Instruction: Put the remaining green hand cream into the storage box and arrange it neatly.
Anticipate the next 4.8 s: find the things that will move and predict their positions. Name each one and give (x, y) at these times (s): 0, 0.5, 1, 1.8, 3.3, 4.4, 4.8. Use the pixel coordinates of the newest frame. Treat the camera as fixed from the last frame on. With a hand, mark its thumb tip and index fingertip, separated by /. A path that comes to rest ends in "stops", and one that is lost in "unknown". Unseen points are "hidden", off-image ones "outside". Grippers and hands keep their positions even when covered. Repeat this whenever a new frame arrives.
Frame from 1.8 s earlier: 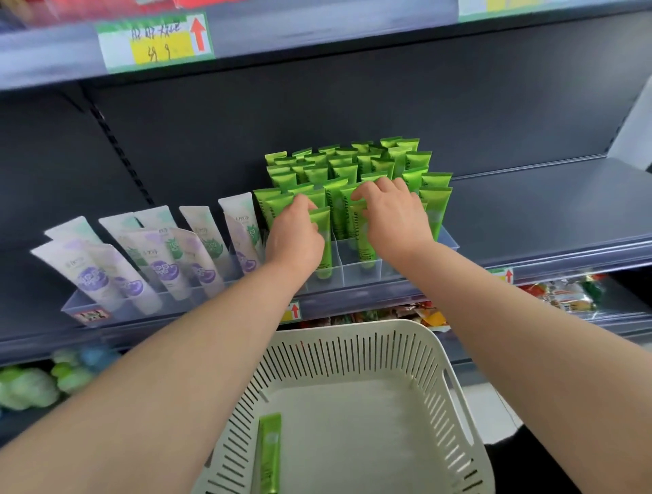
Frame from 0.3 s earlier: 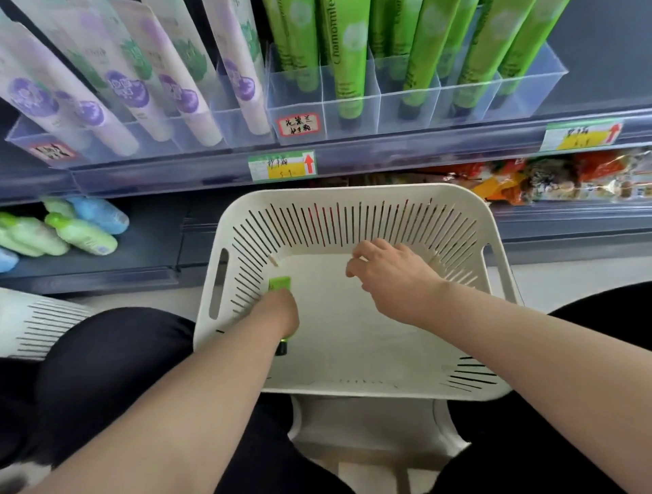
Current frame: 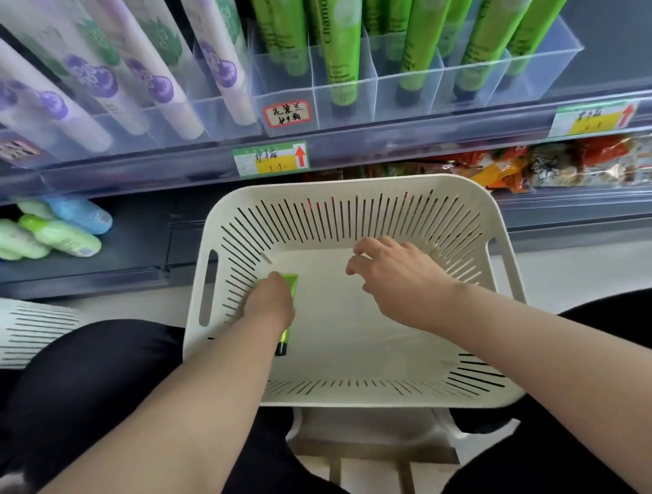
green hand cream tube: (286, 314) (300, 288) (238, 42) outside (295, 53) stops
left hand: (283, 304)/(274, 287) (303, 286)/(298, 275) (258, 10)/outside outside outside outside outside
right hand: (368, 276)/(340, 257) (361, 259)/(340, 238) (391, 140)/(356, 102) (509, 45)/(482, 20) outside outside outside

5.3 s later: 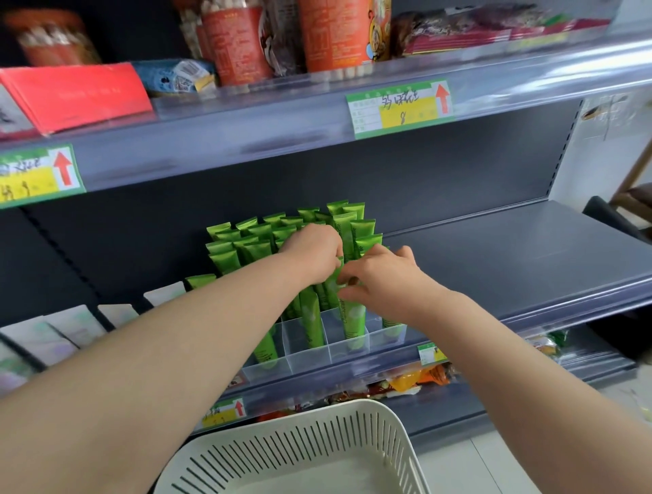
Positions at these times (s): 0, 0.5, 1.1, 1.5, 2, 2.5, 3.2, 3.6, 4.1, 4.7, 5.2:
left hand: (339, 258)/(339, 259) (310, 250)/(322, 245) (306, 237)/(309, 230) (296, 270)/(296, 259) (297, 263)/(296, 263) (267, 263)/(279, 263) (305, 270)/(304, 268) (286, 249)/(286, 243) (288, 248)/(300, 248) (247, 252)/(252, 246) (239, 270)/(246, 263)
right hand: (338, 281)/(337, 279) (365, 254)/(349, 247) (328, 256)/(319, 248) (320, 281)/(297, 276) (298, 283)/(300, 277) (311, 300)/(296, 290) (301, 296)/(300, 287) (298, 279)/(302, 276) (341, 263)/(320, 260) (266, 282)/(257, 272) (259, 298)/(253, 297)

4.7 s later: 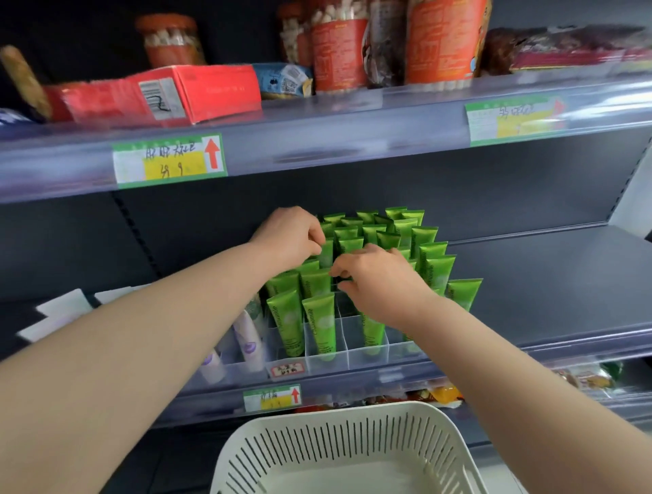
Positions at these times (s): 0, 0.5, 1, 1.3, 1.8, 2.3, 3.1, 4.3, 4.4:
left hand: (320, 246)/(324, 242) (311, 263)/(316, 258) (312, 269)/(320, 267) (312, 254)/(317, 260) (306, 252)/(316, 253) (318, 252)/(322, 251) (266, 260)/(273, 254) (269, 256)/(275, 254) (265, 263)/(274, 259)
right hand: (340, 277)/(330, 266) (330, 291)/(322, 290) (359, 275)/(339, 266) (360, 275)/(337, 263) (368, 270)/(344, 258) (365, 270)/(343, 258) (292, 292)/(285, 293) (322, 279)/(303, 267) (323, 280)/(306, 269)

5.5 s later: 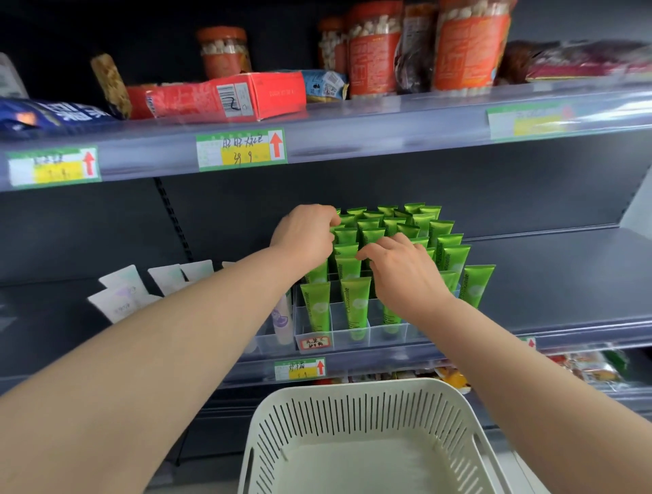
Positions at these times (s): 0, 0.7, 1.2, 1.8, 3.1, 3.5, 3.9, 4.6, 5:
transparent storage box of green tubes: (387, 322) (387, 322) (387, 322) (391, 319) (439, 317) (471, 312) (506, 308) (540, 303) (554, 301)
left hand: (326, 230)/(337, 215) (318, 339)/(322, 308) (320, 365)/(317, 328) (317, 366)/(320, 325) (376, 367)/(378, 321) (410, 360)/(416, 319) (449, 352)/(457, 321) (497, 346)/(498, 315) (515, 348)/(514, 315)
right hand: (382, 263)/(359, 249) (393, 345)/(394, 314) (384, 355)/(390, 314) (383, 352)/(393, 325) (435, 343)/(452, 322) (470, 336)/(489, 318) (510, 332)/(526, 315) (545, 328)/(566, 309) (559, 326)/(583, 307)

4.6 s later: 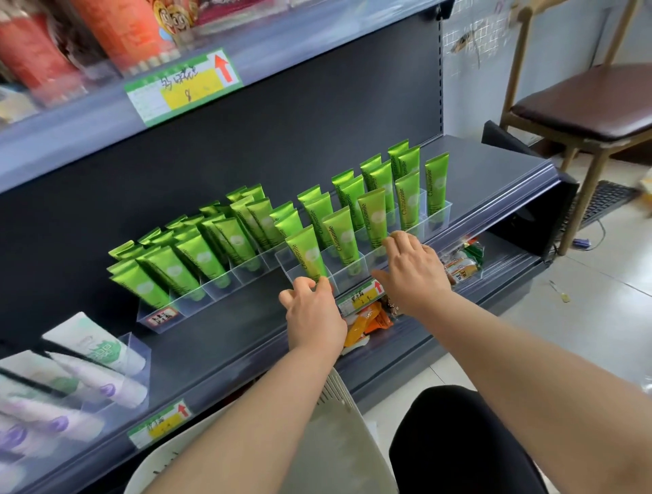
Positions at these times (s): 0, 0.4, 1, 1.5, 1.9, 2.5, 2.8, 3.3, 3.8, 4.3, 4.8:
transparent storage box of green tubes: (367, 244) (379, 238) (385, 232) (400, 233) stops
transparent storage box of green tubes: (212, 280) (212, 280) (212, 280) (212, 280) (212, 280) (221, 276) (222, 279) (225, 294) (233, 310) (236, 319) (242, 327)
left hand: (328, 309)/(325, 276) (347, 302)/(340, 269) (353, 304)/(349, 264) (301, 313)/(285, 275) (219, 322)/(202, 292) (204, 315)/(182, 285) (206, 316)/(182, 287) (209, 335)/(180, 303) (214, 351)/(182, 324) (216, 370)/(184, 337) (217, 387)/(185, 349)
right hand: (370, 268)/(386, 241) (382, 261)/(400, 233) (386, 264)/(402, 228) (322, 290)/(312, 266) (250, 303)/(248, 274) (232, 285)/(242, 255) (231, 289)/(244, 262) (234, 305)/(245, 273) (239, 331)/(249, 289) (243, 343)/(253, 304) (246, 353)/(260, 322)

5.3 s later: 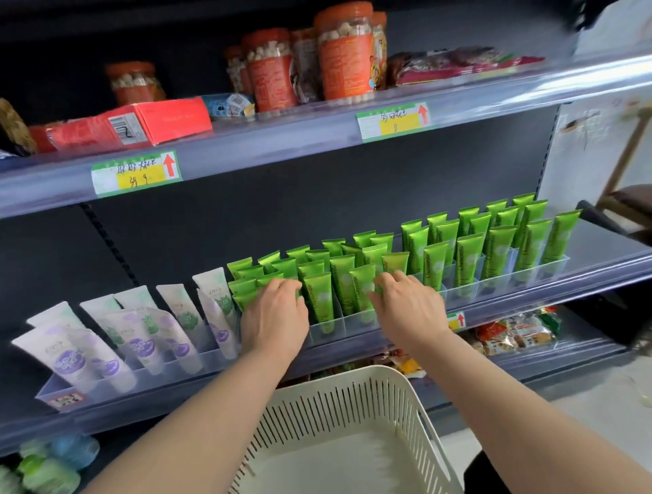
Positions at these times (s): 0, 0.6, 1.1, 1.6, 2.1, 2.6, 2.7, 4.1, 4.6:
left hand: (298, 290)/(300, 277) (372, 240)/(376, 234) (387, 236)/(386, 240) (368, 224)/(370, 233) (361, 230)/(365, 228) (371, 227)/(377, 225) (371, 229)/(377, 227) (352, 252)/(356, 250) (329, 232)/(331, 235)
right hand: (370, 286)/(376, 281) (406, 258)/(398, 250) (403, 247)/(391, 244) (410, 219)/(400, 219) (393, 225)/(377, 228) (399, 226)/(382, 228) (401, 228)/(383, 228) (374, 246)/(367, 237) (367, 226)/(361, 224)

